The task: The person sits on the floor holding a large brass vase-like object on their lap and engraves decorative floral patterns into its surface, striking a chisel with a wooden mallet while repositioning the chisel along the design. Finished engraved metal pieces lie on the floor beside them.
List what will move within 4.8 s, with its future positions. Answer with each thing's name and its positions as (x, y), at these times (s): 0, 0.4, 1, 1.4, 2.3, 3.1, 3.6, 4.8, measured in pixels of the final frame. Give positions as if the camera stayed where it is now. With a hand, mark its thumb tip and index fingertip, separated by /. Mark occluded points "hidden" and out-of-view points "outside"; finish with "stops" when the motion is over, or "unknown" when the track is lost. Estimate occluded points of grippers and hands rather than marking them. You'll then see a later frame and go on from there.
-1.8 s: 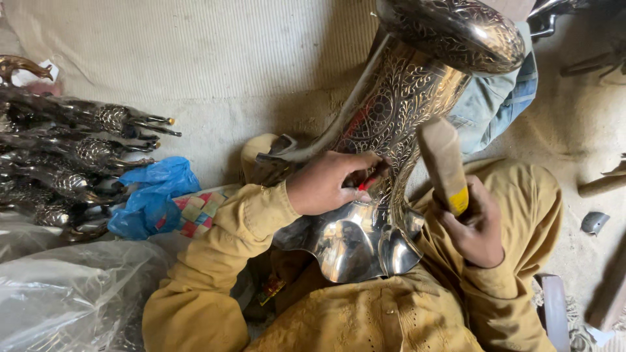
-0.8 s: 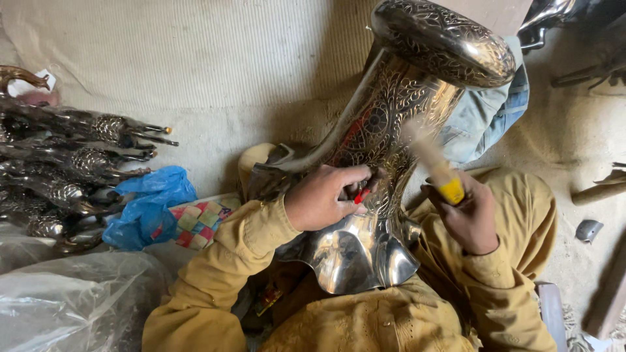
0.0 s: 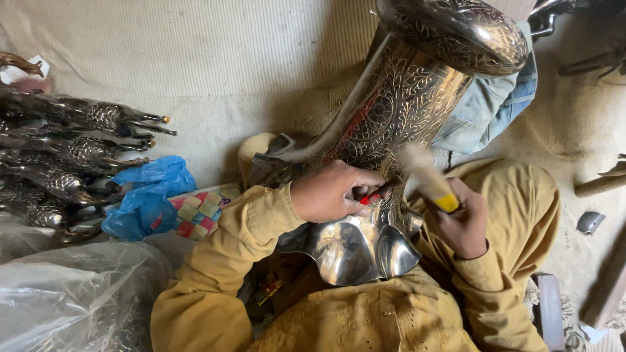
wooden mallet with yellow tape: (429, 180) (422, 185) (455, 166) (467, 162) (415, 168) (427, 169) (419, 171) (402, 140)
small chisel with red grip: (373, 197) (373, 198) (372, 187) (370, 187) (368, 189) (365, 190) (366, 193) (351, 179)
left hand: (368, 217)/(385, 187) (372, 212)/(383, 193) (370, 204)/(387, 170) (372, 204)/(386, 168) (369, 209)/(383, 172) (365, 210)/(377, 173) (365, 212)/(379, 176) (359, 194)/(352, 163)
right hand: (426, 200)/(430, 195) (426, 205)/(426, 201) (434, 190)/(437, 189) (434, 188)/(435, 183) (428, 190)/(433, 187) (427, 194)/(427, 184) (426, 193)/(426, 185) (444, 163)/(444, 152)

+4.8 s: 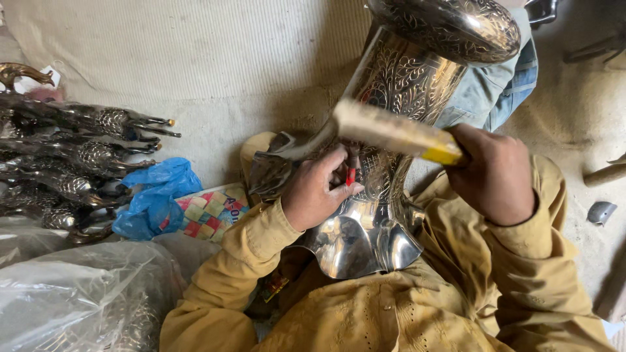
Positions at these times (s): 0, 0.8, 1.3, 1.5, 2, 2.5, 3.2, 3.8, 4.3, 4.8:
wooden mallet with yellow tape: (401, 134) (380, 135) (381, 123) (382, 123) (380, 141) (393, 121) (385, 146) (395, 145) (433, 137) (457, 152)
small chisel with red grip: (351, 174) (351, 176) (353, 175) (353, 176) (354, 178) (355, 179) (356, 182) (357, 184) (364, 179) (374, 182)
left hand: (360, 189)/(352, 159) (360, 191)/(356, 164) (360, 193)/(356, 168) (363, 193)/(360, 165) (362, 196)/(361, 166) (361, 198)/(357, 161) (360, 200)/(361, 168) (361, 204)/(361, 164) (371, 193)/(371, 152) (374, 201)/(383, 168)
right hand: (444, 155)/(444, 145) (433, 140)/(430, 135) (431, 150)/(425, 142) (432, 153)/(431, 147) (432, 151)/(430, 144) (429, 161)/(424, 150) (430, 164)/(430, 152) (426, 170)/(428, 164) (429, 171)/(436, 162) (433, 179)/(434, 176)

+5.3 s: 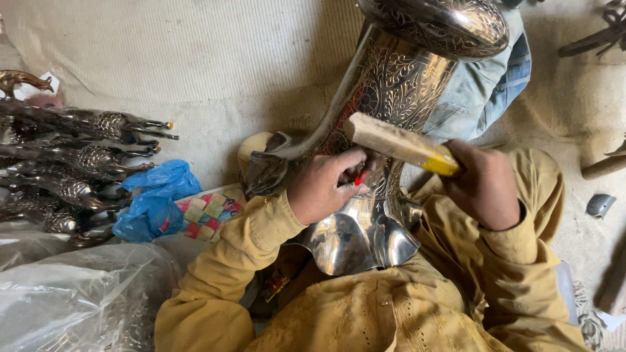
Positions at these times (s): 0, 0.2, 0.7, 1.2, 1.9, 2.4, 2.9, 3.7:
wooden mallet with yellow tape: (404, 145) (398, 143) (407, 127) (401, 149) (445, 233) stops
small chisel with red grip: (362, 176) (361, 175) (360, 177) (362, 177) hidden hidden hidden (343, 160)
left hand: (368, 191)/(366, 157) (367, 190)/(363, 157) (365, 192)/(367, 156) (367, 193)/(365, 159) (203, 278)/(194, 287) unknown
right hand: (440, 166)/(440, 157) (440, 165)/(435, 151) (436, 157)/(437, 151) (436, 166)/(443, 157) (502, 233)/(548, 207) unknown

